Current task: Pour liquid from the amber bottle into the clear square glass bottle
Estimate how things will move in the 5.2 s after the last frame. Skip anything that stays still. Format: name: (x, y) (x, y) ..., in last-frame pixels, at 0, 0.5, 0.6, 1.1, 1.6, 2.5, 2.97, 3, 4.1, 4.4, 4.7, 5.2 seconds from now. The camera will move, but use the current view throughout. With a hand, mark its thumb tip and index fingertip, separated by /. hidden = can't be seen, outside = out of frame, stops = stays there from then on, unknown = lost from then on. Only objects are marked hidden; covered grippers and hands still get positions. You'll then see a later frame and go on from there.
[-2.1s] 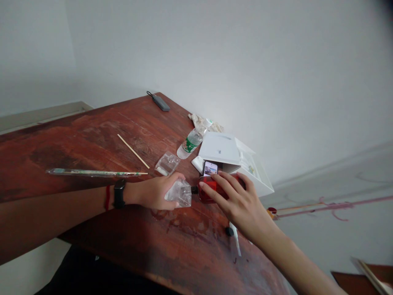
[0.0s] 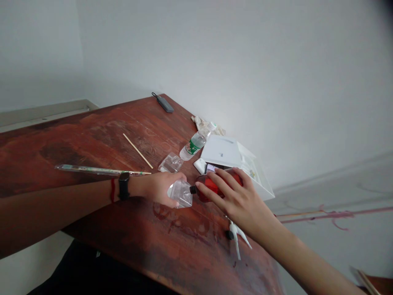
amber bottle: (215, 184) (214, 184) (213, 184) (212, 193) (205, 199) (213, 199) stops
right hand: (214, 192)/(199, 183) (211, 192)/(198, 184) (213, 191)/(198, 183) (217, 199)/(206, 183) (202, 207)/(210, 183) (201, 212)/(218, 187) (201, 210)/(220, 186) stops

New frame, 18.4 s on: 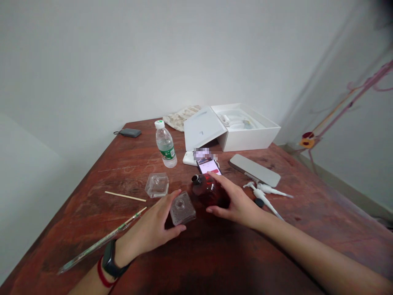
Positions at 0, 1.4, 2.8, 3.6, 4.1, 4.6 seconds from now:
clear square glass bottle: (182, 210) (182, 209) (182, 210) (189, 232) (192, 234) (193, 235)
left hand: (181, 228)/(182, 191) (181, 227)/(182, 191) (181, 227)/(182, 192) (183, 257)/(191, 206) (186, 261)/(194, 211) (190, 263)/(198, 213)
right hand: (207, 210)/(206, 174) (207, 209)/(206, 174) (207, 209)/(208, 175) (210, 204)/(218, 172) (202, 209)/(211, 174) unknown

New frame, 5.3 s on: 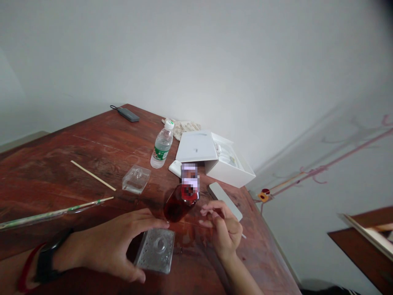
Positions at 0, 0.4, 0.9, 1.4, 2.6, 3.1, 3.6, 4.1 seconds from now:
right hand: (215, 211)/(198, 222) (204, 218)/(201, 239) (198, 211)/(206, 230) (206, 212)/(212, 225) (198, 216)/(193, 224) (199, 216)/(195, 227) (202, 215)/(199, 228) (203, 213)/(201, 226)

